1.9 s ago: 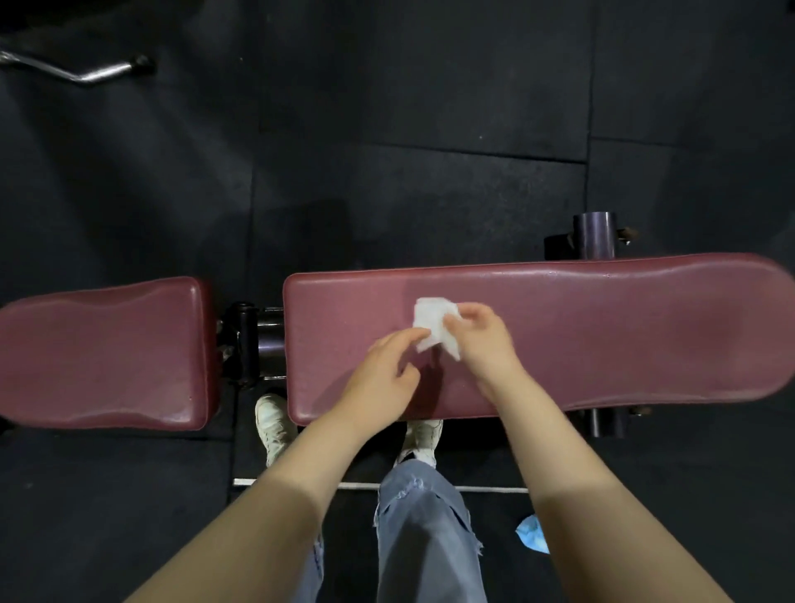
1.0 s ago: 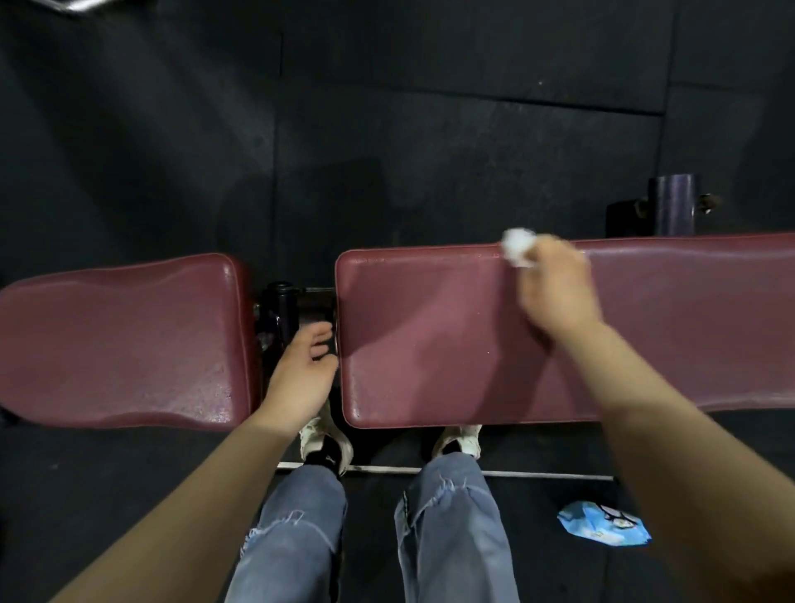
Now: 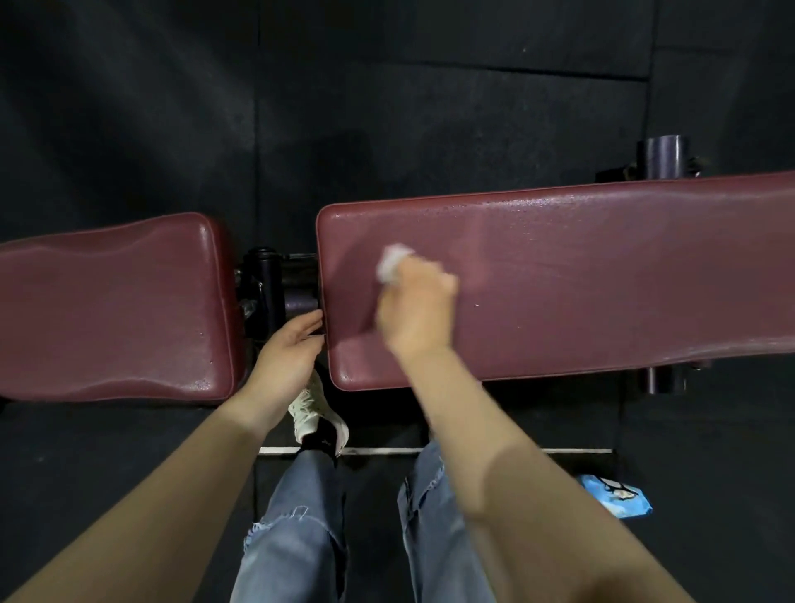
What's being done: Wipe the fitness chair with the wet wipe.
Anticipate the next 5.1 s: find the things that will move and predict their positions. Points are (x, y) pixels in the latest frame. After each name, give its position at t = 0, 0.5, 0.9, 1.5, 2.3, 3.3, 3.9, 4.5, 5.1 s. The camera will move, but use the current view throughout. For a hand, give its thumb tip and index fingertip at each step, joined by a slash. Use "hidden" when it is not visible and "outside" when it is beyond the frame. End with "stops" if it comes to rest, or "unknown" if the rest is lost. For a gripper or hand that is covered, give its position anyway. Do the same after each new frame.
white wet wipe: (393, 261) (609, 276) (443, 309) (361, 343) (323, 383) (362, 360) (328, 389) (353, 386) (376, 317)
left hand: (322, 344)/(329, 312) (322, 354)/(329, 321) (321, 359)/(331, 324) (315, 405)/(327, 358) (319, 404)/(337, 361) (312, 382)/(328, 358) (301, 377)/(325, 363) (316, 362)/(323, 336) (334, 352)/(315, 306)
right hand: (401, 295)/(391, 278) (603, 299)/(607, 298) (466, 335)/(459, 329) (385, 365)/(370, 354) (355, 403)/(342, 395) (377, 386)/(371, 384) (335, 366)/(332, 368) (388, 391)/(384, 396) (416, 319)/(405, 308)

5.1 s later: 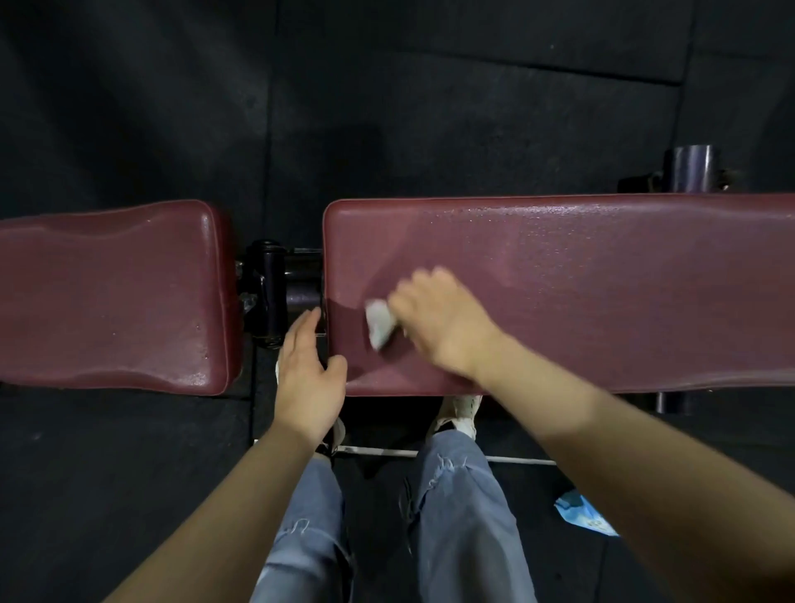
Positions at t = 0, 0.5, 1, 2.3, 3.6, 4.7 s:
white wet wipe: (380, 322) (432, 363) (486, 271) (587, 292) (670, 196) outside
left hand: (334, 356)/(317, 306) (360, 353)/(360, 292) (396, 337)/(404, 276) (430, 336)/(446, 268) (471, 348)/(447, 268) outside
right hand: (422, 326)/(411, 314) (465, 389)/(462, 386) (498, 296)/(498, 300) (589, 321)/(591, 318) (682, 222)/(686, 212) outside

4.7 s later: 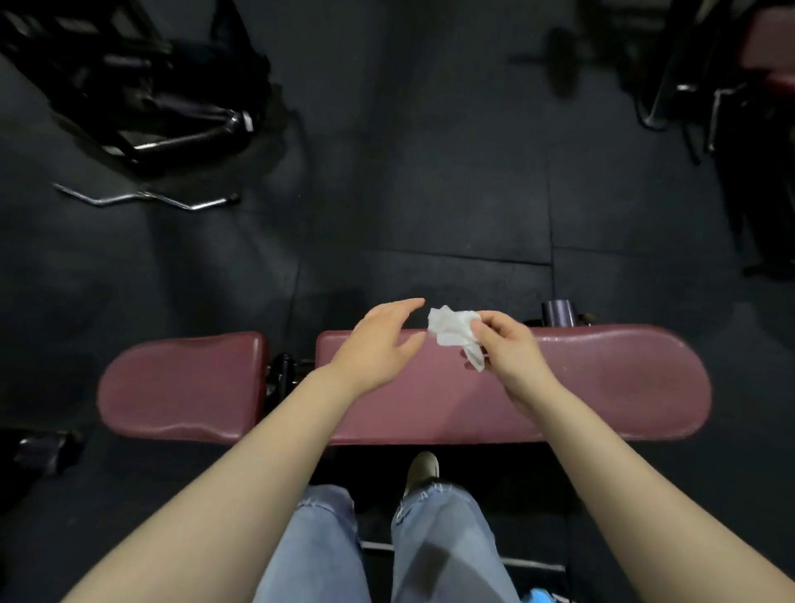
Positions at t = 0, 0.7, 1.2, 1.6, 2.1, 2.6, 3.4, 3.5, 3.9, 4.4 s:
white wet wipe: (456, 332) (179, 397) outside outside outside (135, 355) (200, 331) (160, 333) (221, 333) (99, 371)
left hand: (419, 334)/(420, 297) (140, 385)/(170, 383) outside outside outside (39, 353)/(56, 342) (95, 382)/(106, 360) (90, 383)/(101, 360) (84, 396)/(102, 374) (82, 405)/(105, 383)
right hand: (474, 327)/(462, 326) (207, 429)/(204, 399) outside outside outside (141, 352)/(149, 346) (193, 345)/(192, 340) (151, 349)/(152, 346) (220, 346)/(225, 333) (110, 383)/(109, 376)

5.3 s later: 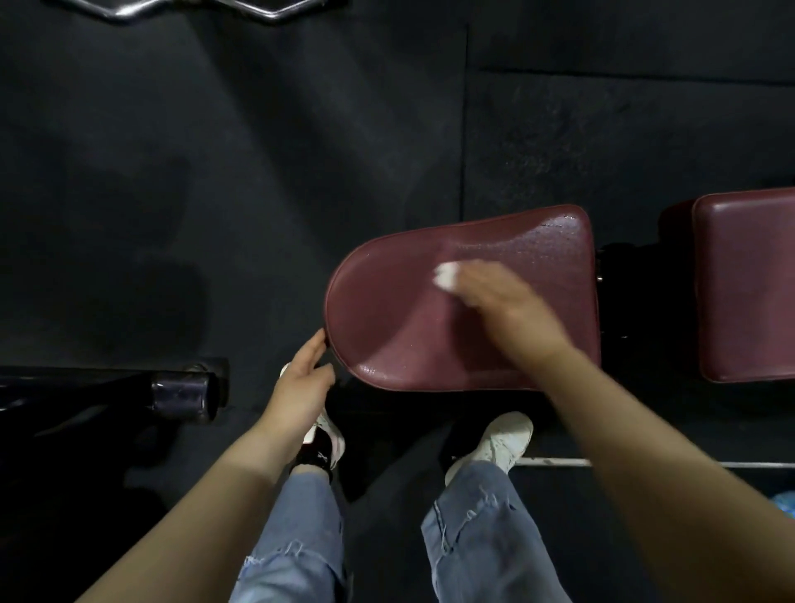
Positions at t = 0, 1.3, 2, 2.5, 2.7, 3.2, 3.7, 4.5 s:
white wet wipe: (446, 276) (516, 303) (515, 325) (375, 338) (435, 350) (401, 348) (537, 331) (400, 399)
left hand: (332, 374)/(330, 329) (327, 376)/(322, 336) (332, 387)/(332, 327) (334, 388)/(336, 328) (337, 386)/(336, 326) (330, 387)/(334, 332) stops
right hand: (479, 300)/(450, 278) (537, 341)/(510, 312) (554, 372)/(517, 335) (384, 383)/(363, 361) (469, 373)/(442, 360) (409, 395)/(392, 363) (572, 367)/(538, 344) (436, 427)/(417, 417)

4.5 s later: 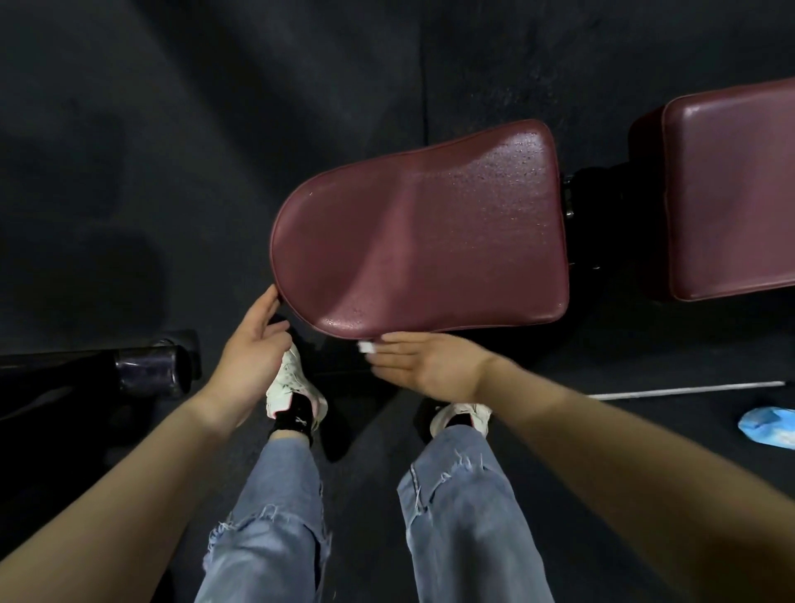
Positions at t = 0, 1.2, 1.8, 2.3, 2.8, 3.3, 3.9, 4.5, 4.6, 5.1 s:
white wet wipe: (366, 348) (543, 134) (525, 114) (518, 219) (499, 293) (480, 259) (418, 253) (389, 272) (414, 304) (351, 260)
left hand: (287, 346)/(288, 281) (324, 317)/(305, 257) (321, 326)/(307, 262) (329, 320)/(307, 252) (330, 315)/(308, 249) (338, 318)/(313, 247) (332, 319)/(313, 246) (335, 315)/(312, 244) (334, 317)/(311, 245) (301, 313)/(279, 248)
right hand: (404, 372)/(386, 365) (554, 121)/(551, 122) (530, 104)/(531, 110) (522, 219)/(528, 217) (501, 297)/(499, 293) (468, 274)/(472, 274) (431, 268)/(425, 255) (404, 278)/(398, 273) (418, 325)/(405, 324) (361, 256)/(361, 262)

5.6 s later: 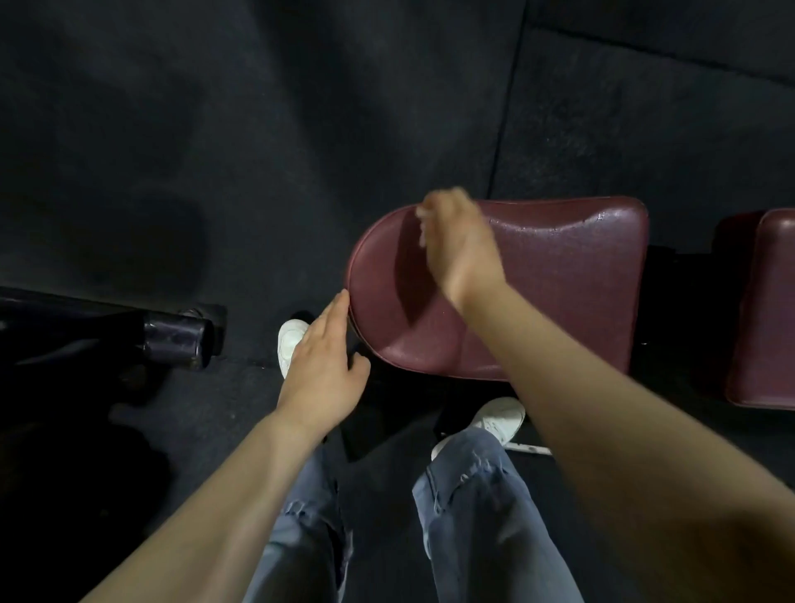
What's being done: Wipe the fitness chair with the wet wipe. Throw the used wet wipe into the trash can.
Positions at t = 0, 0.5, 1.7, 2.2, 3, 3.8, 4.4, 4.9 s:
white wet wipe: (422, 221) (395, 215) (523, 216) outside hidden outside outside outside
left hand: (356, 351)/(343, 286) (342, 364)/(331, 305) (355, 412)/(351, 329) outside unknown
right hand: (436, 222)/(428, 223) (406, 207)/(403, 208) (539, 182)/(538, 184) outside unknown

